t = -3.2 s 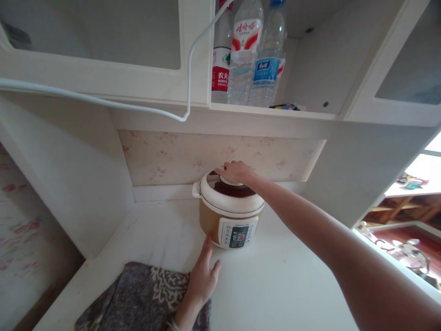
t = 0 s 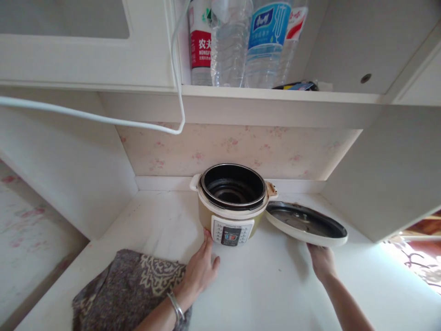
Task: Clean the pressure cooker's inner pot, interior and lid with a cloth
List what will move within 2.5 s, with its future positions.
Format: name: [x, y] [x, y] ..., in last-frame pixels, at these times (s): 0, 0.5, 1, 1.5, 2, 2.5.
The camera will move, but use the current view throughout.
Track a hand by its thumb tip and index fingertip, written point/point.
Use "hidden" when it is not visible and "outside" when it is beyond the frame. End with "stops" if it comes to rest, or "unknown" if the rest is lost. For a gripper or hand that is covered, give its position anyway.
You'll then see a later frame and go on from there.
white-rimmed pressure cooker lid: [306, 224] [306, 229] [299, 232] stops
gold inner pot with black interior: [233, 188] [233, 188] [233, 188] [236, 189] [227, 158] [126, 180]
left hand: [215, 257]/[210, 232] [209, 246]/[214, 234] [202, 176]/[198, 183] [210, 183]/[204, 187] [198, 148]/[194, 154] [87, 183]/[80, 187]
right hand: [308, 239]/[305, 237] [305, 251]/[304, 242] [294, 253]/[296, 269] [263, 190]/[268, 197] [267, 148]/[269, 160] [177, 164]/[185, 182]

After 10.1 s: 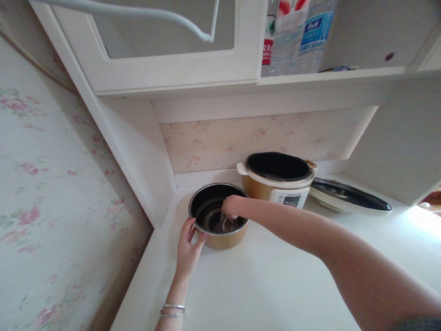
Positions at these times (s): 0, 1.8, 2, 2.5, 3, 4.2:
gold inner pot with black interior: [218, 215] [220, 206] [223, 207] [221, 206] [220, 206] [225, 204]
gray patterned cloth: [229, 223] [252, 223] [252, 225] stops
left hand: [204, 232]/[195, 219] [241, 236]/[233, 221] [228, 236]/[223, 220] [213, 223]/[211, 218] [201, 217]/[201, 211] [214, 211]/[213, 203]
right hand: [224, 217]/[222, 216] [244, 231]/[239, 216] [247, 232]/[242, 217] [245, 233]/[239, 223] stops

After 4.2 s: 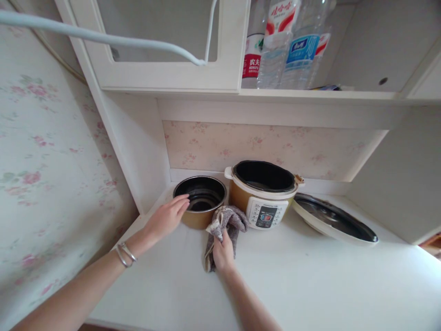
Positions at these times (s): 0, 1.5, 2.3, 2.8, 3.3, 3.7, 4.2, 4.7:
left hand: [186, 205]/[190, 199] [180, 209]/[184, 200] [190, 215]/[195, 208] [173, 203]/[177, 203] [178, 214]/[182, 207] [188, 216]/[190, 212] [189, 211]/[190, 208] [183, 207]/[184, 200]

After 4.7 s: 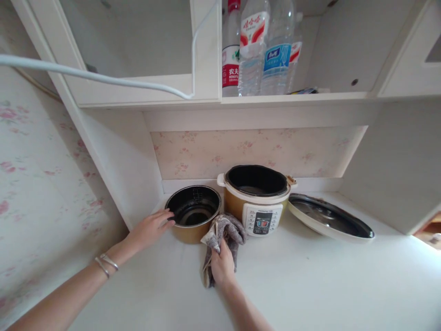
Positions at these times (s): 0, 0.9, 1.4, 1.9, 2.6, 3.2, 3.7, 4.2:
gray patterned cloth: [223, 239] [225, 238] [224, 239] [224, 239] [222, 239] [209, 260] [225, 270] [237, 264]
left hand: [175, 223]/[176, 214] [190, 231]/[192, 220] [181, 227]/[186, 222] [172, 219]/[175, 212] [175, 223]/[180, 219] [183, 255]/[185, 245] [219, 258]/[223, 254] [229, 266]/[232, 264]
right hand: [215, 246]/[213, 233] [216, 244]/[217, 230] [216, 244]/[215, 230] [216, 244]/[214, 232] [213, 247]/[213, 232] [203, 254]/[196, 241] [231, 251]/[219, 249] [253, 250]/[245, 243]

